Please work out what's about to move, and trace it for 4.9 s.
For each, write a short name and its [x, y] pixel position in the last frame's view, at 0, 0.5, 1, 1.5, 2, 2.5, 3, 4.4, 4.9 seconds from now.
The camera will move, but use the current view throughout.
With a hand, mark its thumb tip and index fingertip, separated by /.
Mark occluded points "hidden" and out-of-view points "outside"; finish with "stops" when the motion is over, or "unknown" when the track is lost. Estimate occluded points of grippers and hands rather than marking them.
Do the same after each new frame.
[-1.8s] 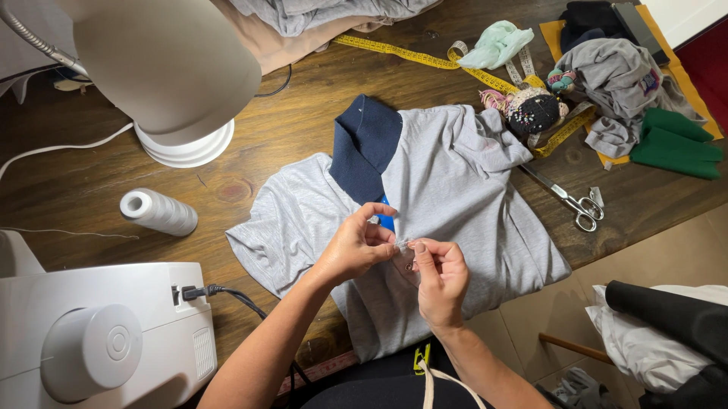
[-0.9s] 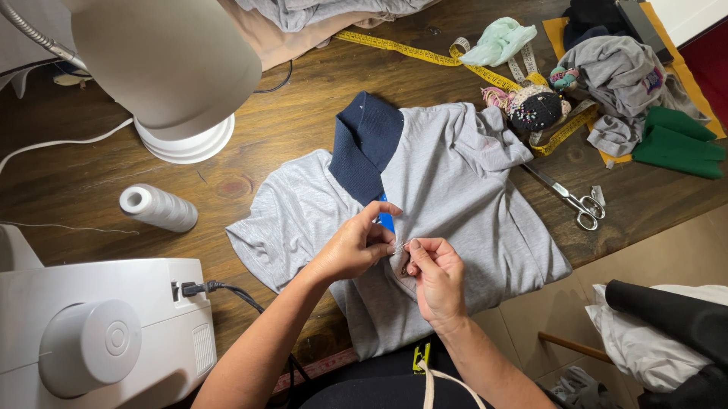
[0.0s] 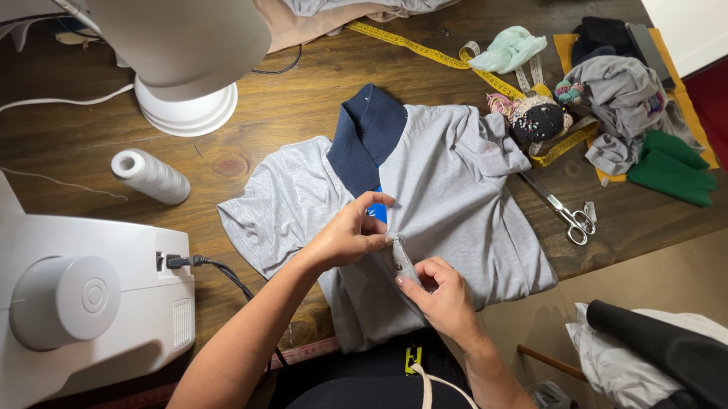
gray polo shirt with navy collar: [400, 218] [407, 221] [409, 219] [403, 223] [399, 230] [393, 244] [413, 252] [412, 227] [414, 226]
left hand: [389, 241]/[392, 209] [393, 236]/[397, 213] [403, 237]/[407, 212] [407, 243]/[404, 211] [397, 230]/[391, 205] [393, 227]/[378, 201] [408, 240]/[371, 216] [399, 256]/[385, 241] [406, 245]/[385, 229]
right hand: [402, 280]/[414, 287] [422, 259]/[420, 250] [421, 244]/[422, 238] [413, 246]/[413, 232] [409, 225]/[407, 225] [393, 227]/[393, 227] [400, 238]/[400, 228] [404, 196]/[393, 178] [395, 188]/[395, 180]

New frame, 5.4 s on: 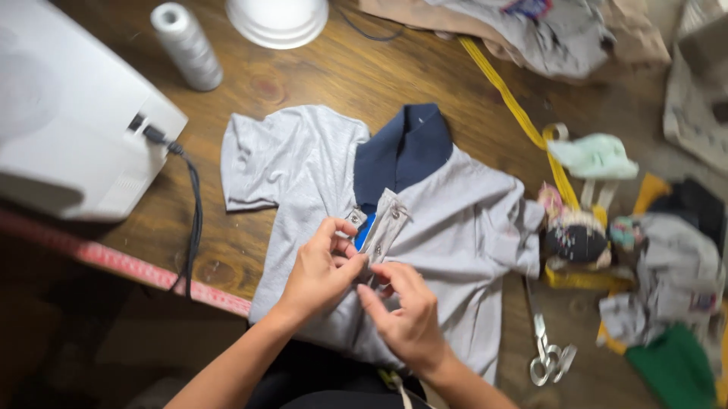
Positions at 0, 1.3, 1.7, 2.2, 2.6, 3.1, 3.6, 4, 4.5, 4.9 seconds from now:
gray polo shirt with navy collar: [381, 252] [333, 306] [328, 291] [334, 296] [348, 288] [365, 296] [352, 291] [356, 276] [360, 279] [393, 315]
left hand: [361, 257]/[353, 236] [308, 214]/[315, 211] [353, 192]/[337, 180] [293, 284]/[281, 251] [313, 317]/[311, 261] [337, 299]/[330, 290] [341, 301]/[332, 294] [299, 244]/[277, 211] [292, 245]/[270, 213] [296, 243]/[293, 202]
right hand: [361, 285]/[373, 267] [412, 311]/[426, 292] [391, 266]/[401, 255] [428, 338]/[440, 329] [414, 376]/[424, 366] outside [388, 389]/[384, 378] [419, 342]/[414, 331] [427, 364]/[421, 352] outside

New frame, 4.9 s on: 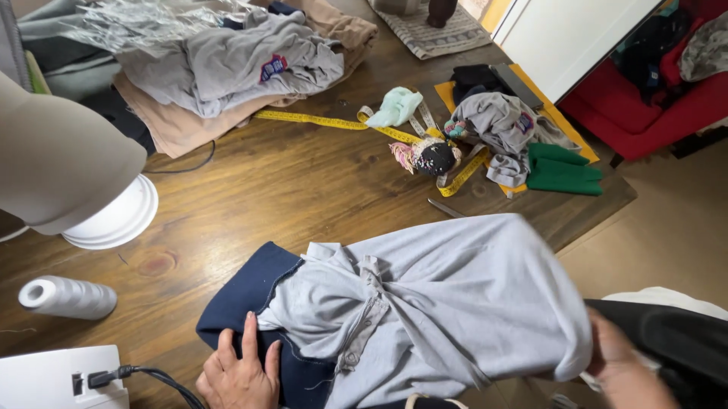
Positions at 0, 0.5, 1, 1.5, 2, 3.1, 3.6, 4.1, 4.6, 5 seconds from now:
gray polo shirt with navy collar: [387, 312] [372, 314] [377, 301] [369, 309] [360, 308] [358, 291] [348, 288] [338, 290] [334, 290] [332, 295]
flat blue tin box: hidden [634, 132] [511, 119] [499, 127] stops
left hand: [277, 338]/[247, 315] [272, 340]/[248, 317] [362, 284]/[378, 270] [379, 284]/[375, 278] [351, 292]/[347, 283] [353, 313]/[341, 297] [326, 312]/[321, 325] [309, 336]/[317, 335] [316, 339]/[324, 339] [307, 331]/[317, 329]
right hand: [570, 307]/[552, 307] [668, 185]/[666, 173] [543, 159]/[534, 180] [372, 289]/[398, 281] [398, 312]/[408, 294] [373, 314]/[370, 280] [358, 308]/[372, 318] [363, 321]/[365, 321] [350, 323]/[358, 323] [346, 319]/[341, 313]

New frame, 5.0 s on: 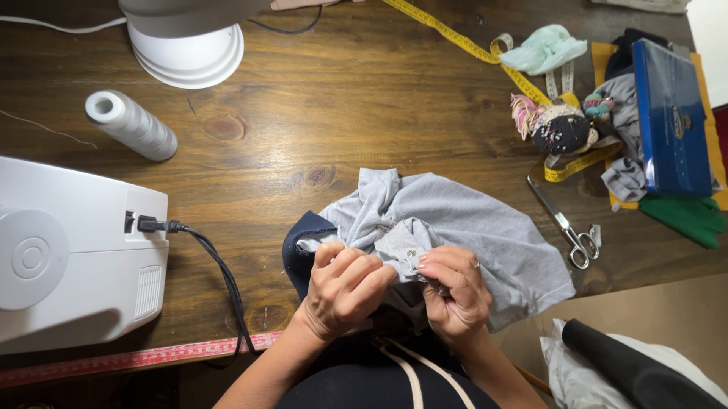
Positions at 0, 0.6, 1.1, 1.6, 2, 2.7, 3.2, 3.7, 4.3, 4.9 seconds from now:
gray polo shirt with navy collar: [421, 244] [424, 252] [424, 258] [428, 262] [428, 260] [429, 269] [428, 268] stops
left hand: [384, 274]/[389, 273] [403, 239]/[408, 240] [399, 237]/[397, 243] [402, 239]/[400, 239] [409, 284]/[428, 246] [440, 241]/[436, 239] [441, 233]/[440, 235] [361, 260]/[347, 242] [386, 227]/[389, 225] [401, 219]/[398, 228]
right hand: [427, 276]/[422, 267] [434, 262]/[431, 255] [442, 259]/[446, 259] [454, 256]/[459, 258] [443, 261]/[451, 261] [446, 252]/[453, 252] [444, 242]/[445, 230] [459, 239]/[455, 233] [460, 252]/[455, 237] [453, 261]/[442, 247]

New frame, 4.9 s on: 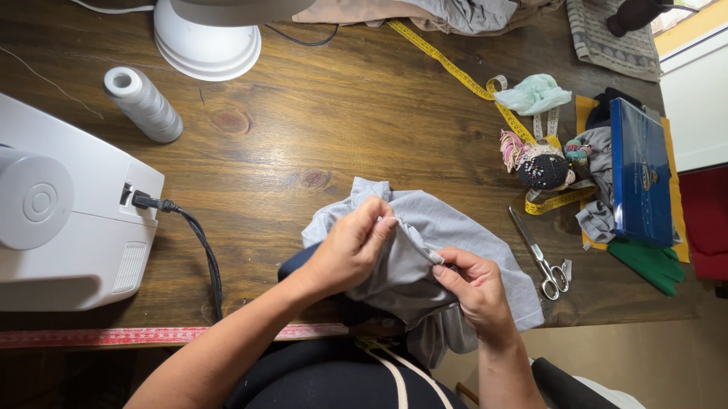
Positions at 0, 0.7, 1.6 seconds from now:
left hand: [393, 221]/[389, 229] [429, 256]/[420, 235] [427, 265]/[421, 239]
right hand: [435, 269]/[426, 256] [449, 258]/[435, 250] [451, 267]/[445, 262]

